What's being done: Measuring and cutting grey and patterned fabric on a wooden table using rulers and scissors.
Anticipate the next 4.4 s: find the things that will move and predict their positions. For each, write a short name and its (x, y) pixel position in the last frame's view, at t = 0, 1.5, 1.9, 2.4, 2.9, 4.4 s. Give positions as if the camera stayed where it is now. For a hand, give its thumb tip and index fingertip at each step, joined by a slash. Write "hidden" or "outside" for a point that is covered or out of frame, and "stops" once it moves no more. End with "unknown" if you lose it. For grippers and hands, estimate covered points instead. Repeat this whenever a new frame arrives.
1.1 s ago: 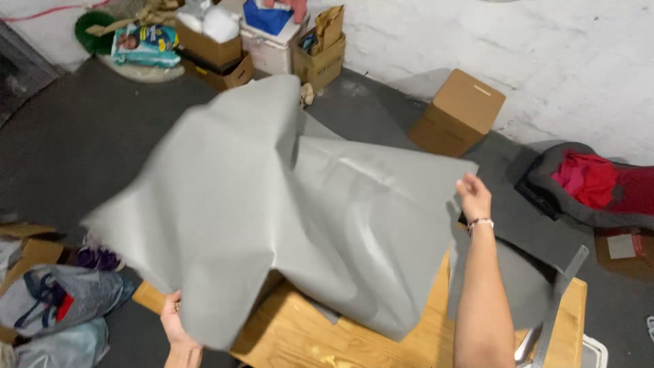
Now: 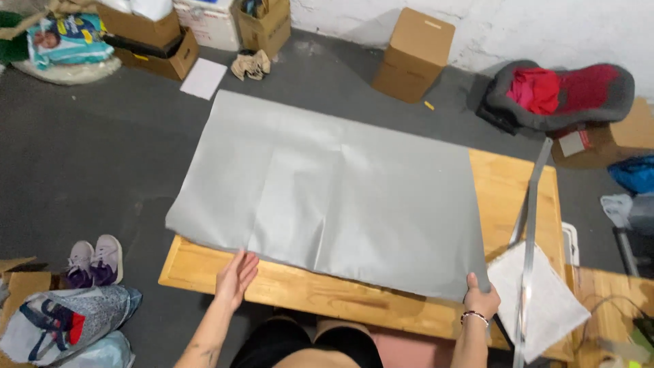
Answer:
grey fabric sheet: (332, 199) (338, 212) (344, 214) (341, 211) (330, 211) (328, 212)
long metal ruler: (520, 223) (520, 223) (520, 223) (520, 223) (508, 239) (410, 209)
left hand: (244, 249)/(248, 250) (297, 308)/(319, 284) (298, 311)/(327, 287) (307, 306)/(337, 287) (288, 308)/(317, 281) (288, 315)/(312, 282)
right hand: (472, 273)/(477, 279) (463, 326)/(487, 332) (387, 300)/(415, 281) (444, 320)/(455, 319) (469, 343)/(480, 343) (414, 321)/(418, 307)

